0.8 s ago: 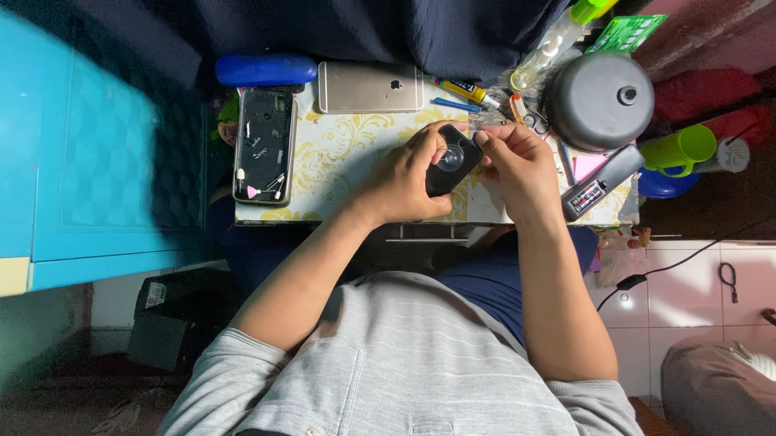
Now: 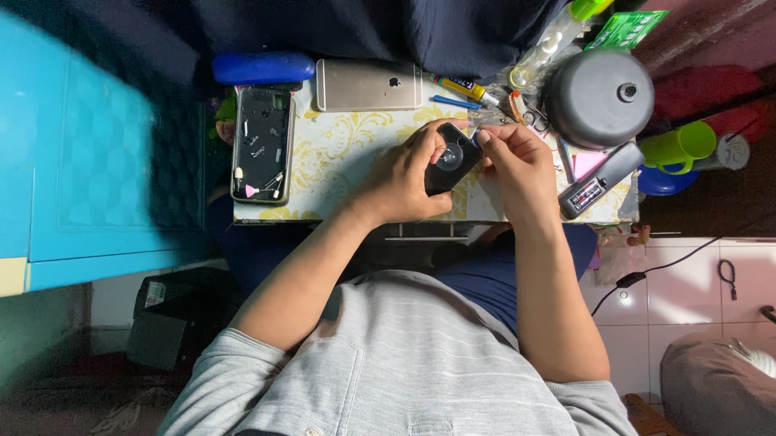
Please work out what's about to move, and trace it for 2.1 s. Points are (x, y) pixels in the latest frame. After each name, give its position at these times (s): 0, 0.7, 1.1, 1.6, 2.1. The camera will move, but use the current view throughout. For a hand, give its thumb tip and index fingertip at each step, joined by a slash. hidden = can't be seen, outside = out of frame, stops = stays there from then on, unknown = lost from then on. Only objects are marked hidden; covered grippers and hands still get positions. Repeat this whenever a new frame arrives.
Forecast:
black smartphone with suction cup: (446, 162) (436, 153) (432, 147) (426, 145) (423, 144)
small blue pry pick: (475, 137) (474, 144) (462, 161) (454, 159) (451, 167)
left hand: (445, 194)/(432, 164) (447, 177)/(423, 153) (443, 154)/(418, 147) (438, 149)/(414, 148) (436, 145)/(409, 146)
right hand: (479, 134)/(478, 135) (476, 145)/(485, 145) (462, 163)/(469, 155) (461, 164)/(461, 156) (457, 168)/(459, 157)

